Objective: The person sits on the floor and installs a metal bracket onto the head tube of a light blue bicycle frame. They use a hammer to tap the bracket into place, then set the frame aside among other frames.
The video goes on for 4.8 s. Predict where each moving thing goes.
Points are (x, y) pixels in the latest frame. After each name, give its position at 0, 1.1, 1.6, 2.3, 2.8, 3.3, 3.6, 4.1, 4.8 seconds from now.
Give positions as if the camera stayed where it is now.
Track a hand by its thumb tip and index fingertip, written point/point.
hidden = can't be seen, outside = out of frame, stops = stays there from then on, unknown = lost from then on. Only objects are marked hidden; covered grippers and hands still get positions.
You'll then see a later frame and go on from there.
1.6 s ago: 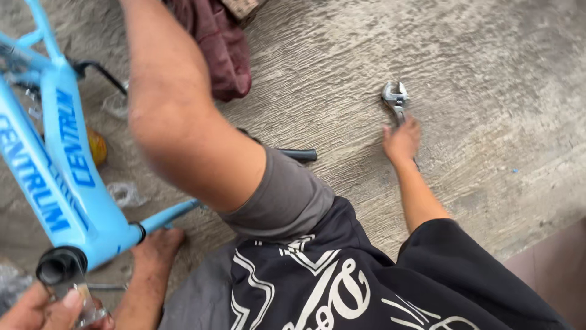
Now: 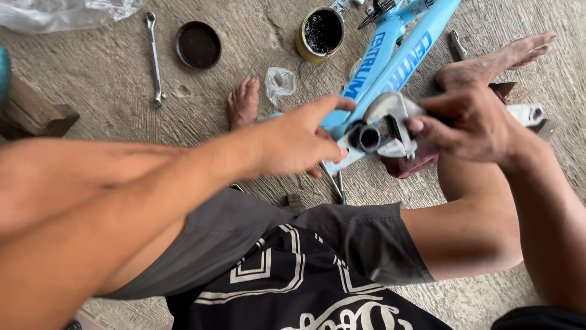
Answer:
light blue bicycle frame: (389, 73) (340, 108) (339, 111) (420, 36) (402, 35) (387, 34) (404, 23) (397, 36) (340, 40)
large adjustable wrench: (449, 121) hidden (433, 53) (421, 73) (411, 91) (422, 73) (448, 56) (438, 66) (372, 51)
slotted metal bracket: (341, 156) (341, 95) (350, 94) (317, 122) (310, 113) (306, 121) (336, 159) (323, 168) (269, 163)
left hand: (343, 154)/(357, 109) (349, 93)/(354, 86) (354, 90)/(358, 82) (316, 119)/(325, 90) (305, 116)/(303, 71) (345, 173)/(252, 100) (383, 158)/(350, 68) (365, 154)/(363, 101) (321, 153)/(312, 115)

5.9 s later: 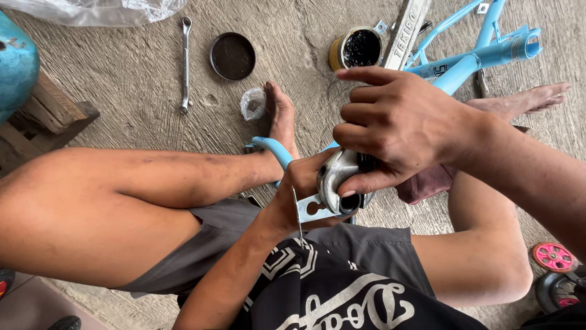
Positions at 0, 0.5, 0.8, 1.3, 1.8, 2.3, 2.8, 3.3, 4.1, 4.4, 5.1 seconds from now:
light blue bicycle frame: (444, 81) (402, 107) (397, 107) (401, 110) (396, 113) (389, 114) (404, 131) (390, 132) (397, 140) (398, 142) (392, 141)
large adjustable wrench: (380, 101) (421, 212) (355, 255) (410, 275) (458, 120) (423, 127) (398, 153) (424, 160) (447, 215) (420, 241) (377, 262)
slotted metal bracket: (311, 209) (309, 192) (308, 178) (313, 174) (329, 220) (329, 238) (333, 263) (331, 263) (326, 254) (324, 254) (315, 237)
left hand: (360, 198)/(357, 176) (362, 193)/(362, 161) (360, 178)/(355, 154) (362, 175)/(358, 160) (364, 208)/(368, 176) (366, 217)/(366, 191) (363, 238)/(357, 223) (361, 229)/(370, 208) (367, 223)/(368, 206) (366, 222)/(366, 208) (361, 219)/(360, 205)
right hand: (342, 191)/(369, 140) (387, 205)/(373, 187) (351, 220)/(333, 216) (424, 229)/(401, 198) (379, 201)/(407, 168) (366, 234)/(391, 186) (364, 279)/(396, 224) (374, 262)/(401, 208) (370, 241)/(402, 217) (374, 244)/(390, 232) (368, 243)/(351, 246)

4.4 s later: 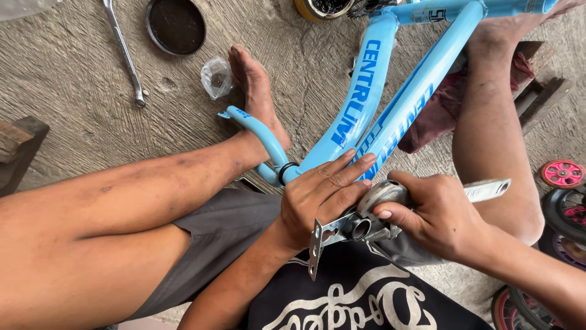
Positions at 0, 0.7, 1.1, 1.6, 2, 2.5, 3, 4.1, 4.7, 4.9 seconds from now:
light blue bicycle frame: (389, 96) (382, 97) (388, 103) (384, 98) (385, 101) (385, 98) (375, 96) (376, 109) stops
large adjustable wrench: (426, 202) (382, 229) (395, 221) (371, 261) (455, 203) (454, 120) (393, 120) (437, 139) (398, 230) (383, 243)
slotted metal bracket: (322, 240) (310, 225) (327, 233) (314, 220) (323, 219) (330, 225) (324, 237) (325, 259) (321, 255) (315, 250)
left hand: (364, 197)/(362, 181) (357, 195)/(354, 180) (365, 196)/(365, 182) (362, 190)/(355, 179) (362, 196)/(363, 182) (348, 212)/(362, 180) (355, 214)/(354, 195) (355, 208)/(349, 206) (362, 208)/(358, 205) (357, 207)/(354, 205)
right hand: (377, 214)/(392, 195) (370, 212)/(352, 216) (383, 212)/(363, 212) (376, 222)/(350, 232) (423, 214)/(414, 200) (376, 238)/(393, 180) (366, 249)/(392, 186) (369, 249)/(383, 196) (369, 236)/(376, 224) (371, 230)/(364, 232)

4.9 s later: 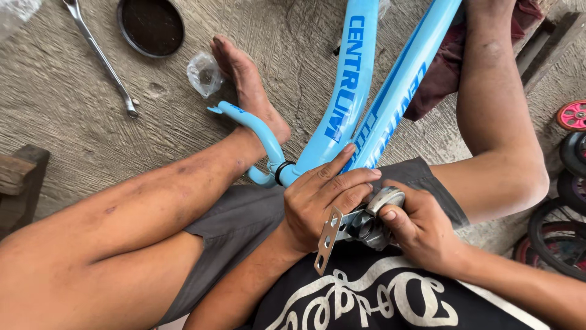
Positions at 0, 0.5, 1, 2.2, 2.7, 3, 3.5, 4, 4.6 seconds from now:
large adjustable wrench: (398, 220) (380, 235) (384, 243) (423, 218) (472, 114) (454, 115) (446, 121) (448, 152) (446, 190)
slotted metal bracket: (330, 238) (329, 218) (326, 224) (333, 223) (330, 222) (334, 228) (344, 233) (357, 235) (359, 235)
left hand: (367, 189)/(364, 187) (369, 185)/(365, 180) (366, 190)/(364, 182) (370, 188)/(365, 183) (371, 195)/(364, 178) (366, 188)/(363, 177) (366, 189)/(363, 183) (375, 196)/(372, 187) (379, 191)/(377, 187)
right hand: (385, 208)/(378, 210) (384, 198)/(361, 218) (384, 209)/(359, 215) (416, 215)/(409, 210) (395, 227)/(403, 176) (383, 224)/(387, 167) (393, 227)/(395, 183) (397, 232)/(402, 189) (419, 230)/(416, 200)

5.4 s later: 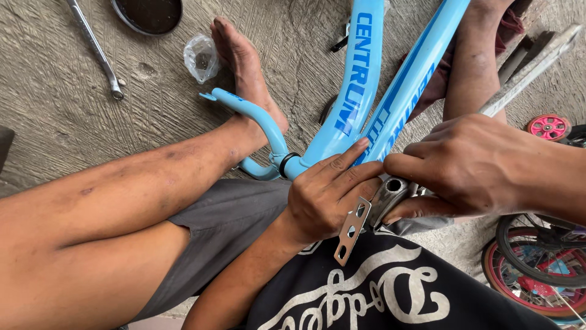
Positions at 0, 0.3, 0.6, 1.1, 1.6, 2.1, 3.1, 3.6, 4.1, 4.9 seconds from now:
light blue bicycle frame: (383, 87) (381, 87) (384, 85) (382, 83) (379, 95) (378, 94) (387, 64) (401, 53) outside outside
large adjustable wrench: (467, 128) (471, 134) (466, 140) (447, 179) (409, 230) (386, 237) (378, 225) (391, 195) (428, 111) (467, 88)
slotted metal bracket: (353, 230) (352, 232) (351, 237) (361, 240) (379, 212) (382, 176) (329, 145) (321, 99) outside outside
left hand: (377, 187)/(373, 181) (378, 189)/(376, 181) (376, 188)/(366, 188) (378, 190)/(376, 181) (380, 200)/(378, 182) (372, 184)/(373, 168) (338, 161)/(347, 125) (342, 127)/(351, 89) (342, 60)/(322, 45) (372, 40)/(370, 17)
right hand: (401, 220)/(406, 177) (403, 222)/(410, 184) (393, 230)/(383, 189) (397, 233)/(391, 191) (396, 226)/(385, 203) (395, 205)/(367, 210) (361, 180)/(336, 175) (368, 148)/(339, 135) (394, 58)/(370, 75) (432, 14)/(408, 43)

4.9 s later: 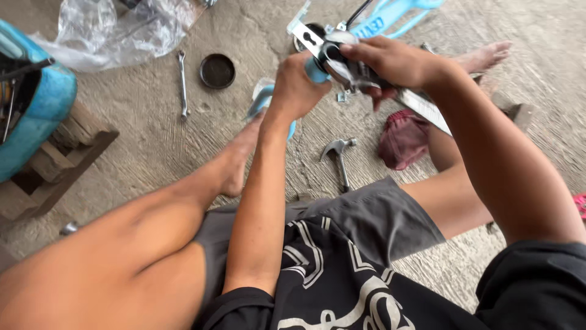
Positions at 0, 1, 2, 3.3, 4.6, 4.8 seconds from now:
light blue bicycle frame: (375, 23) (356, 48) (352, 44) (360, 33) (365, 32) (367, 30)
large adjustable wrench: (389, 90) (366, 107) (369, 105) (376, 158) stops
slotted metal bracket: (306, 33) (285, 90) (299, 105) (301, 121) (301, 102) (304, 101)
left hand: (331, 75)/(327, 62) (320, 108)/(316, 72) (328, 112)/(323, 70) (307, 106)/(292, 54) (320, 105)/(289, 103) (321, 102)/(291, 105)
right hand: (347, 45)/(350, 72) (328, 85)/(323, 101) (341, 100)/(372, 83) (324, 82)/(332, 73) (328, 71)/(335, 65) (330, 68)/(335, 66)

